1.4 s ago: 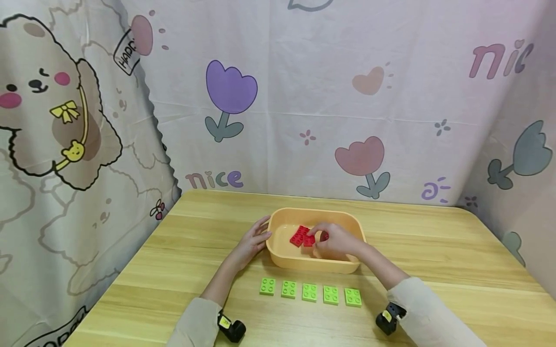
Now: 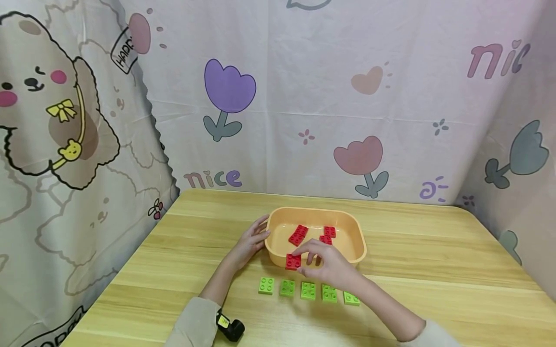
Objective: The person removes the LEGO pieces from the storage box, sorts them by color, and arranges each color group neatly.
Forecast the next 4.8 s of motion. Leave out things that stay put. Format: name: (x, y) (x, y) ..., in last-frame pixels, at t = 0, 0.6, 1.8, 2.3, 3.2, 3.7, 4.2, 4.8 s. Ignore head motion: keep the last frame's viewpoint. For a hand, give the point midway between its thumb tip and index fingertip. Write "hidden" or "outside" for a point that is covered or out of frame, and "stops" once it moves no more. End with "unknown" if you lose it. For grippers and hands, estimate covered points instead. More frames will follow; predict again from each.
red LEGO brick: (294, 261) (277, 285) (262, 309) stops
right hand: (290, 266) (272, 288) (256, 315) (255, 316) (256, 316) (255, 316) (258, 312) (275, 276)

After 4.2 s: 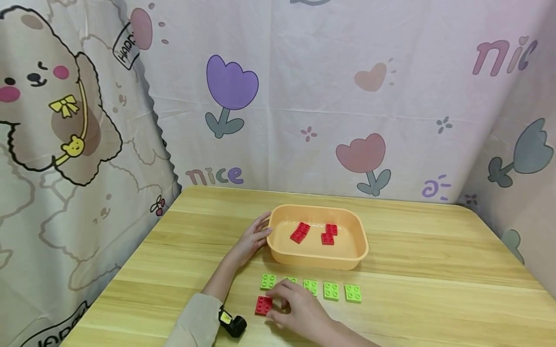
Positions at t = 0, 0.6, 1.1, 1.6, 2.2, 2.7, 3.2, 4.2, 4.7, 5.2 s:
right hand: (260, 309) (277, 274) (289, 243) (292, 235) (292, 240) (295, 244) (293, 244) (294, 242) (292, 236) (291, 231)

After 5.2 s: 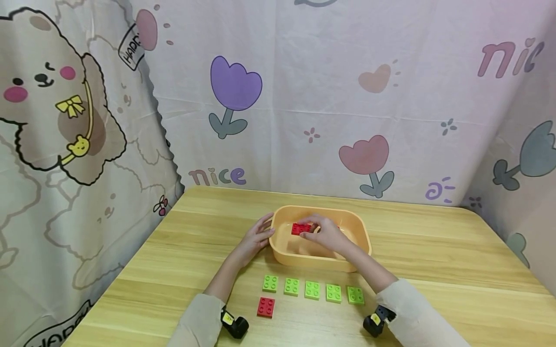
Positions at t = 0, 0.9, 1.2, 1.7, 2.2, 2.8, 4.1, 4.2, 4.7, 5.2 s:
red LEGO brick: (298, 229) (298, 245) (296, 256) (294, 273) (291, 290) (289, 303) (289, 309) stops
right hand: (294, 233) (294, 248) (292, 260) (290, 278) (287, 296) (285, 309) (284, 316) stops

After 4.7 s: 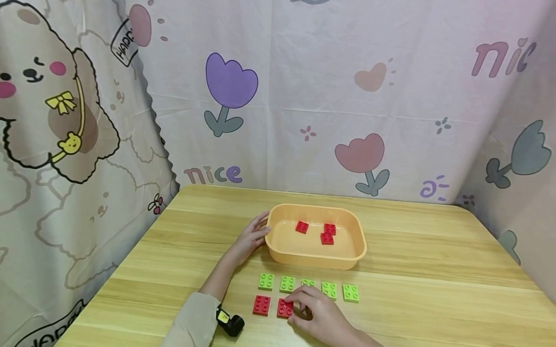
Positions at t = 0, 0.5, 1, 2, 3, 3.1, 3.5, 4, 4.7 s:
right hand: (280, 315) (279, 314) (279, 315) (292, 286) (299, 228) (299, 227) (299, 227) (299, 229) (297, 232)

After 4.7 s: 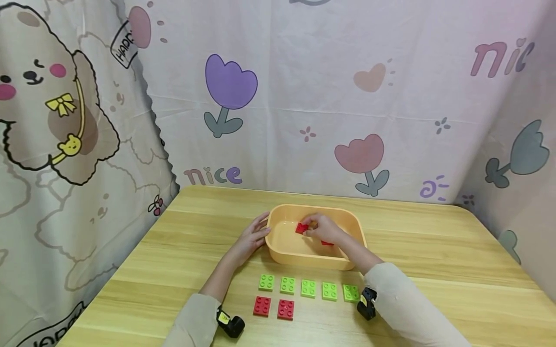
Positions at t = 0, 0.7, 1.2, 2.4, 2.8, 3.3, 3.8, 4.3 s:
red LEGO brick: (301, 228) (301, 233) (300, 233) (301, 228) (300, 225) (302, 229) (308, 236) (310, 250)
right hand: (297, 232) (298, 236) (297, 238) (298, 231) (297, 228) (300, 231) (305, 240) (308, 254)

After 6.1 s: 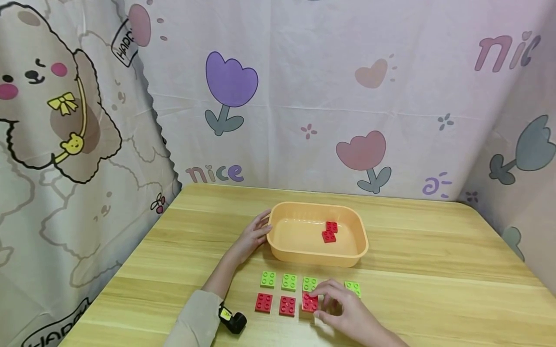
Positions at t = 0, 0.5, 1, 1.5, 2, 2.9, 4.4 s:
right hand: (306, 309) (305, 316) (305, 316) (305, 317) (304, 316) (307, 311) (314, 232)

